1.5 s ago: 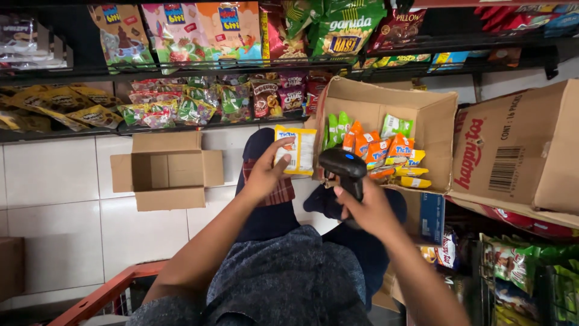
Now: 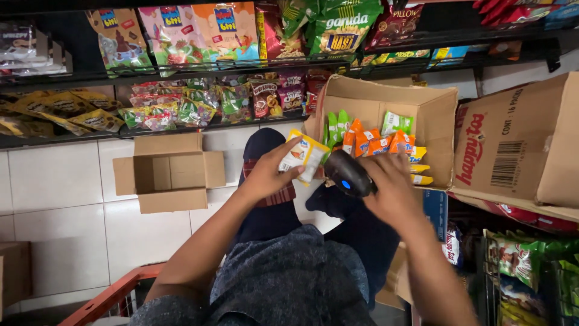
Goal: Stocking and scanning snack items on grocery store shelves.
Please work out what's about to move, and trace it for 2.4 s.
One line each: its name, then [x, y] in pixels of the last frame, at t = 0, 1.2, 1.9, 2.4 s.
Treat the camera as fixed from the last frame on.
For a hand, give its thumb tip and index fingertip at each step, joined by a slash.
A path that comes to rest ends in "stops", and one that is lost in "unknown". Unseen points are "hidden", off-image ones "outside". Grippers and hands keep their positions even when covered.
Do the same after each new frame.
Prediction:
black handheld barcode scanner: [350, 175] [355, 146] [448, 20] [443, 47]
yellow TicTac snack packet: [303, 156] [292, 146] [290, 113] [305, 105]
left hand: [303, 171]/[299, 137] [281, 148]/[275, 127] [290, 128]/[303, 101] [307, 115]/[316, 95]
right hand: [364, 184]/[360, 160] [363, 165]/[368, 140] [440, 27]/[464, 10] [439, 37]/[466, 24]

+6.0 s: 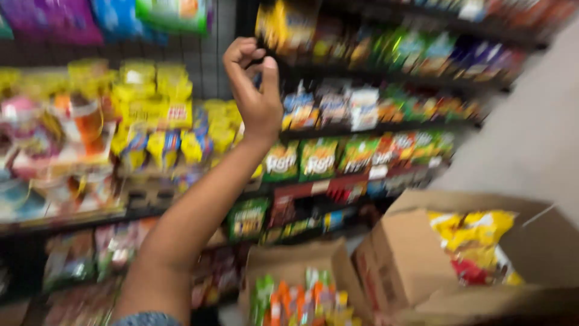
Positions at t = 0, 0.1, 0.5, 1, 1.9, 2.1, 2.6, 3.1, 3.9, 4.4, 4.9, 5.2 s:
left hand: [272, 63]/[254, 49] [281, 164]/[265, 143] outside outside outside outside outside outside outside outside outside outside/[158, 322]

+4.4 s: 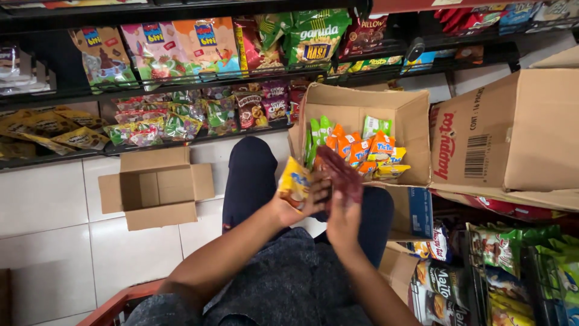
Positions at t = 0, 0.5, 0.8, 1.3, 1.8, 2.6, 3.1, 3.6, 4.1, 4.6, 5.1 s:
black handheld barcode scanner: [414, 49] [414, 49] [414, 49] [414, 49] [431, 49] [314, 194] [301, 192] [321, 178] [383, 131] [439, 30] [436, 31]
yellow TicTac snack packet: [295, 184] [274, 174] [220, 149] [268, 161] [276, 159] [265, 152] [265, 150] [272, 151] [275, 147] [282, 144] [285, 148]
maroon plaid cloth: [339, 174] [279, 206] [274, 185] [261, 195] stops
left hand: [303, 165]/[329, 174] [282, 158]/[294, 161] [197, 134]/[220, 131] [270, 162]/[265, 152] [278, 160]/[271, 153] [262, 154]/[264, 150] [255, 150]/[265, 155] [270, 161]/[255, 144] [277, 164]/[269, 143] [282, 162]/[275, 140] [284, 163]/[269, 136]
right hand: [337, 188]/[335, 160] [297, 227]/[287, 215] [276, 196]/[273, 180] [406, 95]/[424, 90] [448, 47]/[434, 49] [315, 212]/[322, 191] [302, 213]/[304, 201] [317, 199]/[322, 193] [375, 159]/[381, 138] [431, 36]/[442, 32] [418, 36]/[438, 32]

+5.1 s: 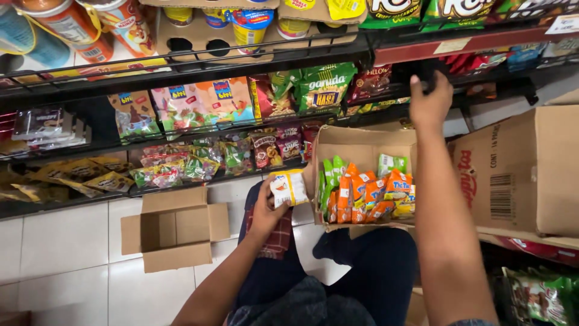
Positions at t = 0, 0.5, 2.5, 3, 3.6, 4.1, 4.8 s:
black handheld barcode scanner: [428, 76] [416, 77] stops
yellow TicTac snack packet: [289, 188] [305, 199] outside outside hidden hidden hidden
yellow TicTac snack packet: [404, 209] [404, 209] [404, 209] [404, 209] [404, 209] [404, 209] [400, 180]
left hand: [289, 202]/[275, 176] [308, 222]/[286, 184] outside outside outside [299, 202]/[300, 191] [295, 195]/[295, 190]
right hand: [412, 80]/[432, 75] [299, 229]/[312, 201] unknown

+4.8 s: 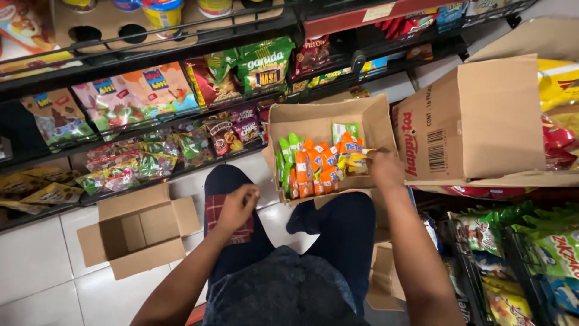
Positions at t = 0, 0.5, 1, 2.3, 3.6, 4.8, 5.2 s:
yellow TicTac snack packet: [358, 163] [268, 213] [213, 208] [250, 190] [238, 196] [271, 175] [270, 173]
maroon plaid cloth: [227, 219] [227, 219] [231, 221] [296, 206] [220, 227] [229, 216] [229, 216]
left hand: [258, 195]/[257, 189] [265, 222]/[269, 205] [204, 205]/[213, 205] [226, 183]/[251, 183] [211, 185]/[238, 179] [270, 191]/[256, 171] [272, 196]/[252, 158]
right hand: [367, 163]/[368, 158] [273, 204]/[273, 195] [247, 222]/[256, 214] [315, 203]/[310, 196] [244, 239]/[233, 223] [289, 184]/[285, 185] [355, 83]/[375, 78]

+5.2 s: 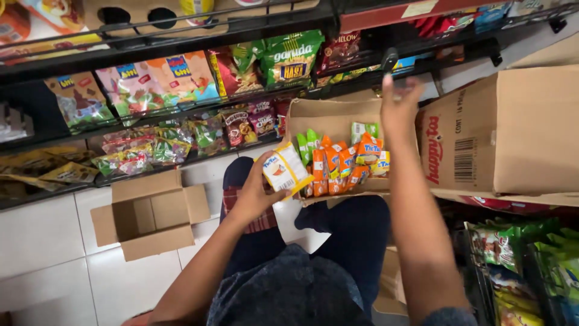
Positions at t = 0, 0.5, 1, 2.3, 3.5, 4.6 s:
black handheld barcode scanner: [389, 59] [402, 56] [402, 172] [322, 221] [396, 43] [408, 67]
yellow TicTac snack packet: [287, 170] [287, 178] [280, 172] [286, 197] [276, 157] [366, 156]
left hand: [288, 194]/[271, 154] [285, 204]/[275, 162] [279, 201]/[267, 154] [273, 219]/[288, 186] [274, 177]/[263, 148] [343, 178]/[342, 141]
right hand: [383, 83]/[404, 78] [417, 59]/[404, 61] [376, 184]/[382, 165] [352, 207]/[326, 199] [385, 50]/[400, 33] [365, 166]/[369, 146]

